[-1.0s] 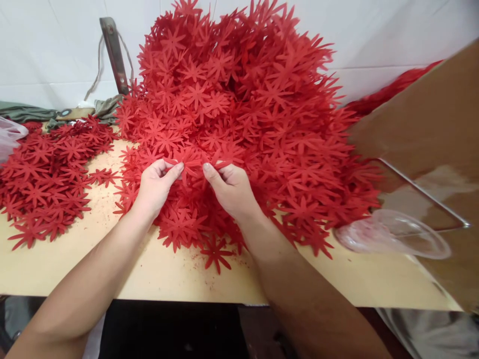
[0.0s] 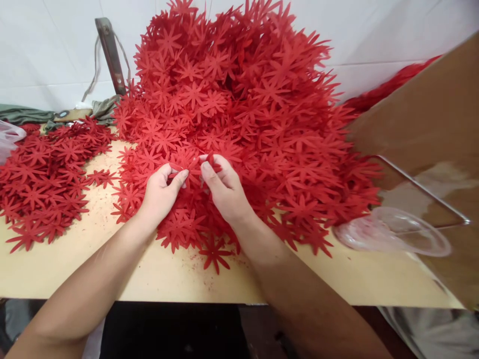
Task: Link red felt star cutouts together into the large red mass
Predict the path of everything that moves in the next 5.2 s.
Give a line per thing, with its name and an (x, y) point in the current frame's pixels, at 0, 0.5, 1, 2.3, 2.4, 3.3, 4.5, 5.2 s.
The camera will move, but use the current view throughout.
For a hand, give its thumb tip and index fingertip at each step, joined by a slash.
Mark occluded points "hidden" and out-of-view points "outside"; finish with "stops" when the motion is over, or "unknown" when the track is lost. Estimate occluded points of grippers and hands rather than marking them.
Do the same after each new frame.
stack of red felt star cutouts: (191, 164) (195, 168) (199, 169) (201, 166) (201, 167) (206, 160) (200, 171) (193, 164)
left hand: (188, 171)/(183, 181) (183, 162)/(185, 179) (197, 175)/(192, 175) (194, 176)/(192, 163) (197, 176)/(194, 168) (174, 166)/(177, 160) (197, 177)/(197, 161) (159, 155)/(154, 163)
right hand: (196, 166)/(198, 165) (197, 167)/(208, 181) (194, 168)/(210, 183) (197, 165)/(213, 184) (193, 168)/(212, 185) (201, 162)/(205, 163) (191, 173)/(199, 188) (193, 172)/(198, 183)

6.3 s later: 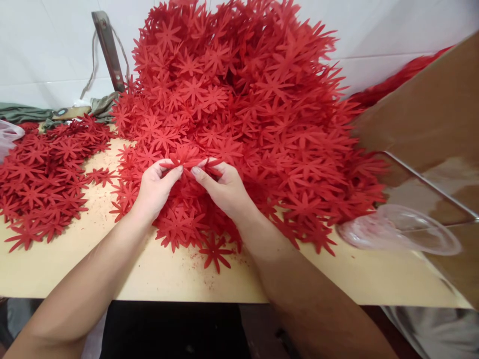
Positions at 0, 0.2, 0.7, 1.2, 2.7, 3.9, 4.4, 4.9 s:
stack of red felt star cutouts: (192, 163) (190, 162) (188, 168) (218, 139) (195, 169) (195, 164) (204, 164) (195, 161)
left hand: (188, 165)/(177, 168) (185, 162)/(176, 168) (193, 163)/(177, 190) (183, 165)/(176, 173) (198, 176)/(196, 166) (184, 172)/(186, 168) (203, 181)/(199, 179) (184, 168)/(182, 175)
right hand: (191, 168)/(192, 172) (194, 168)/(193, 172) (187, 174)/(189, 173) (219, 147)/(218, 157) (197, 163)/(201, 167) (194, 169)/(198, 163) (204, 157)/(209, 166) (204, 160)/(209, 158)

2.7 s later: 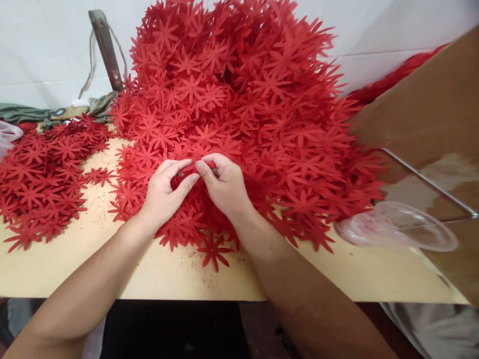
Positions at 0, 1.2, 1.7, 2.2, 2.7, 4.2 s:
stack of red felt star cutouts: (193, 168) (193, 163) (202, 163) (193, 160) (186, 165) hidden
left hand: (196, 175)/(194, 165) (182, 172)/(184, 168) (201, 180)/(197, 178) (182, 167)/(180, 174) (183, 165)/(171, 180) (135, 156)/(136, 144)
right hand: (195, 161)/(199, 166) (192, 168)/(196, 162) (202, 155)/(206, 165) (202, 159)/(207, 156) (209, 152)/(214, 167) (222, 156)/(240, 131)

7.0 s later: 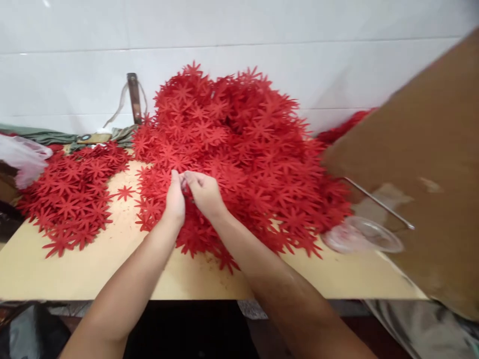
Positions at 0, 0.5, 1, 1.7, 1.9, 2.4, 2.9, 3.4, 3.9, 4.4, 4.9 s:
stack of red felt star cutouts: hidden hidden hidden (215, 197) (215, 188) (213, 184) (210, 181) (205, 183) (211, 182) (199, 183) (199, 185)
left hand: (173, 170)/(186, 186) (179, 172)/(194, 182) (198, 177)/(208, 179) (209, 177)/(221, 173) (206, 178)/(217, 175) (220, 189)/(217, 181) (215, 185)/(212, 181) (211, 183)/(211, 185) (210, 185)/(206, 182) (209, 183)/(206, 182) (211, 183)/(204, 187)
right hand: (183, 171)/(184, 188) (184, 172)/(187, 190) (205, 173)/(198, 182) (215, 189)/(212, 192) (213, 182)/(213, 188) (216, 175)/(212, 184) (213, 174)/(214, 181) (207, 180)/(208, 184) (216, 169)/(219, 186) (202, 178)/(201, 171) (226, 163)/(227, 168)

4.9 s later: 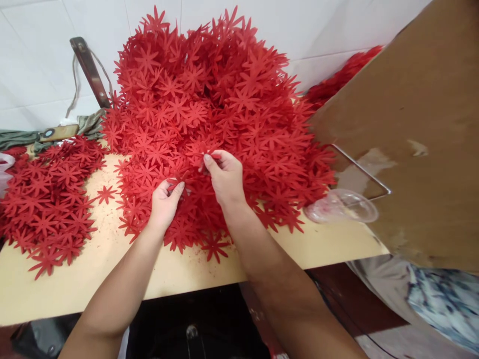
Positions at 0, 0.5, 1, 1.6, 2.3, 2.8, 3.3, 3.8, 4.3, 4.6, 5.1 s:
stack of red felt star cutouts: (177, 183) (178, 179) (181, 176) (173, 178) (165, 181) (170, 180) (170, 174) (176, 169) (177, 174) (172, 176) (161, 174)
left hand: (188, 182)/(183, 184) (188, 183)/(183, 185) (183, 183)/(182, 178) (175, 180)/(176, 176) (170, 177)/(167, 175) (176, 179)/(173, 178) (168, 178)/(166, 165) (165, 177)/(166, 164) (174, 179)/(175, 177) (178, 178)/(171, 178) (156, 172)/(151, 174)
right hand: (202, 155)/(204, 160) (217, 145)/(220, 168) (185, 165)/(191, 185) (256, 151)/(251, 150) (332, 210)/(346, 210) (335, 189)/(334, 184) (170, 177)/(174, 174) (183, 162)/(190, 178) (177, 177)/(179, 175) (174, 178)/(188, 186) (192, 166)/(199, 145)

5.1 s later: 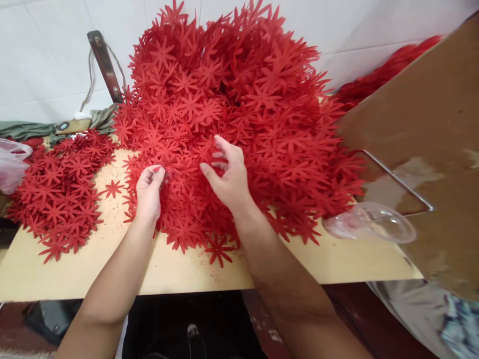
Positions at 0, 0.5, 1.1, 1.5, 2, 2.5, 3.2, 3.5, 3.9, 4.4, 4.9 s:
stack of red felt star cutouts: (168, 171) (186, 171) (183, 176) (177, 177) (190, 166) (177, 176) (186, 172) (184, 177) (178, 178) (183, 173) (183, 170)
left hand: (163, 169)/(158, 171) (177, 175)/(172, 166) (184, 177)/(183, 174) (162, 167)/(159, 169) (170, 175)/(156, 156) (162, 167)/(163, 173) (186, 178)/(185, 166) (194, 181)/(189, 172) (169, 168)/(166, 173) (173, 170)/(165, 174) (180, 173)/(166, 183)
right hand: (201, 164)/(209, 143) (194, 163)/(197, 177) (180, 174)/(187, 193) (180, 181)/(183, 179) (191, 164)/(204, 183) (182, 179)/(183, 186) (190, 169)/(194, 187) (187, 171)/(191, 188) (175, 187)/(180, 191) (192, 167)/(194, 182) (185, 174)/(189, 173)

